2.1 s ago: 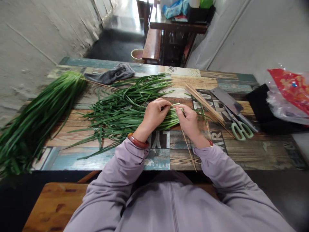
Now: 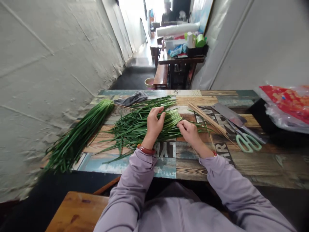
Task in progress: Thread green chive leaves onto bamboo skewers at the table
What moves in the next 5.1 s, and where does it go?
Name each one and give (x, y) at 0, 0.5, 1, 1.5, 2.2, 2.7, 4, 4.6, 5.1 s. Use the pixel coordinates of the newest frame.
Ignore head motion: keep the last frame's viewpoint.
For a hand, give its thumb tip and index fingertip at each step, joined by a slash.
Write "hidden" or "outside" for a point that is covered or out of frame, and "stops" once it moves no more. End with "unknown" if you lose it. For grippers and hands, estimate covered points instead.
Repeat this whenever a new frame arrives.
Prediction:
bamboo skewer: (185, 137) (189, 147) (188, 146) (188, 146) (187, 147) (190, 143) (191, 142) (189, 146) (190, 147)
row of green chives: (144, 126) (151, 129) (150, 130) (152, 130) (151, 132) (150, 129) (151, 129) (153, 131) (150, 131)
left hand: (164, 113)/(166, 110) (180, 131)/(180, 131) (176, 116)/(179, 120) (179, 118)/(178, 122) (175, 117)/(176, 121) (181, 129)/(182, 129) (173, 114)/(174, 117) (180, 118)/(182, 117) (176, 119)/(174, 121)
right hand: (179, 124)/(178, 128) (179, 125)/(177, 128) (180, 125)/(177, 128) (180, 124)/(180, 129) (179, 126)/(180, 130) (181, 123)/(180, 127) (180, 123)/(181, 127) (187, 116)/(187, 123) (186, 117)/(184, 121)

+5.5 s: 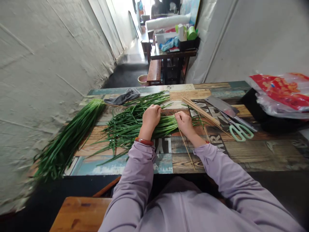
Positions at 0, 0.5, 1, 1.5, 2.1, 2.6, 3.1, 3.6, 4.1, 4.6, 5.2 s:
row of green chives: (139, 128) (141, 127) (141, 127) (144, 129) (144, 131) (144, 130) (145, 130) (145, 130) (144, 130) (142, 129) (156, 125)
single green chive leaf: hidden (146, 112) (147, 113) (148, 120) (149, 121) (149, 120) (150, 120) (150, 120) (150, 121) hidden hidden
left hand: (160, 108)/(162, 110) (163, 112)/(162, 111) (164, 112)/(168, 110) (169, 113)/(172, 113) (170, 114)/(173, 114) (170, 114)/(173, 115) (170, 114)/(173, 115) (167, 115)/(172, 115) (168, 117)/(173, 118) (168, 117)/(173, 117) (162, 103)/(163, 100)
right hand: (176, 113)/(174, 118) (175, 113)/(173, 118) (175, 114)/(173, 116) (175, 114)/(174, 116) (175, 115)/(173, 115) (175, 115)/(172, 115) (176, 115)/(175, 112) (176, 114)/(175, 111) (176, 114)/(176, 114) (175, 114)/(175, 119) (175, 113)/(173, 118)

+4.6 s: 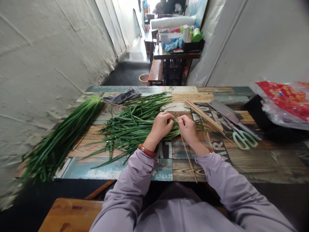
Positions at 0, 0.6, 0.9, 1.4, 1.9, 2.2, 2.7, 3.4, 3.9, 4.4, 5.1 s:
row of green chives: (142, 132) (157, 128) (159, 129) (141, 129) (143, 132) (143, 133) (143, 133) (144, 133) (144, 133) (143, 133) (140, 128)
single green chive leaf: hidden (149, 102) (149, 102) (147, 114) (149, 122) (149, 122) (149, 123) (149, 123) (150, 124) hidden hidden
left hand: (170, 120)/(175, 121) (165, 105)/(165, 102) (164, 107)/(165, 106) (166, 111)/(170, 110) (169, 118)/(172, 118) (171, 117)/(174, 117) (171, 117)/(175, 118) (172, 118)/(175, 120) (171, 120)/(174, 122) (172, 120)/(174, 122) (171, 117)/(171, 121)
right hand: (178, 118)/(177, 123) (177, 117)/(175, 122) (177, 117)/(175, 121) (178, 117)/(175, 120) (179, 118)/(176, 120) (179, 118)/(177, 120) (179, 119)/(177, 120) (178, 119)/(177, 121) (178, 119)/(178, 119) (178, 118)/(178, 119) (191, 112)/(184, 119)

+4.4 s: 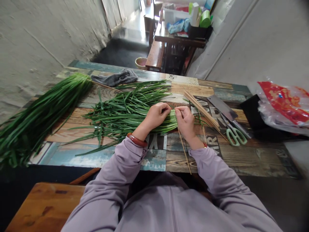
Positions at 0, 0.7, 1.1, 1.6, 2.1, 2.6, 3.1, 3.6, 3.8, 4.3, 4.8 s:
bamboo skewer: (182, 143) (184, 139) (183, 137) (185, 143) (187, 147) (186, 147) (184, 146) stops
left hand: (169, 110)/(171, 113) (169, 107)/(168, 112) (168, 105)/(166, 111) (169, 102)/(169, 102) (178, 125)/(179, 126) (174, 111)/(176, 116) (176, 113)/(175, 117) (171, 110)/(177, 114) (171, 111)/(174, 113) stops
right hand: (177, 109)/(176, 110) (192, 104)/(183, 111) (178, 120)/(179, 124) (178, 123)/(173, 126) (178, 123)/(174, 125) (179, 124)/(176, 127) (179, 124)/(177, 130) (178, 126)/(176, 130) stops

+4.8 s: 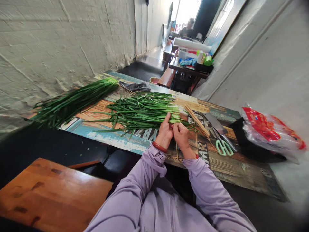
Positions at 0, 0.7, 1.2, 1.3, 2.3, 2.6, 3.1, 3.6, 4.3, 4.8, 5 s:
bamboo skewer: (176, 142) (178, 143) (178, 141) (178, 140) (178, 139) (177, 135) (176, 137) (173, 138) stops
left hand: (171, 112)/(174, 114) (173, 125)/(173, 127) (169, 104)/(172, 103) (171, 105)/(173, 107) (171, 108)/(172, 112) (171, 109)/(172, 112) (172, 110)/(172, 113) stops
right hand: (174, 125)/(171, 129) (175, 123)/(172, 127) (175, 123)/(172, 126) (175, 123)/(172, 126) (175, 122)/(172, 126) (182, 116)/(179, 118) (177, 110)/(176, 113) (175, 109)/(172, 112) (175, 109)/(173, 114) stops

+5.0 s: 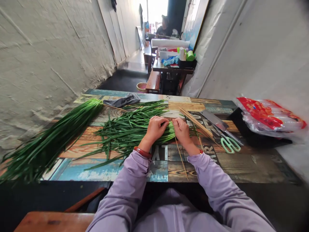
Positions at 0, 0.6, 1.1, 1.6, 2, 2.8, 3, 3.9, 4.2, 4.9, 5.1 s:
row of green chives: (140, 134) (140, 135) (139, 133) (157, 130) (156, 131) (141, 135) stops
single green chive leaf: hidden hidden hidden (147, 109) (149, 113) (147, 125) stops
left hand: (168, 122)/(169, 124) (169, 123)/(170, 124) (159, 113)/(161, 113) (164, 112)/(163, 112) (163, 114)/(165, 114) (169, 121)/(171, 121) stops

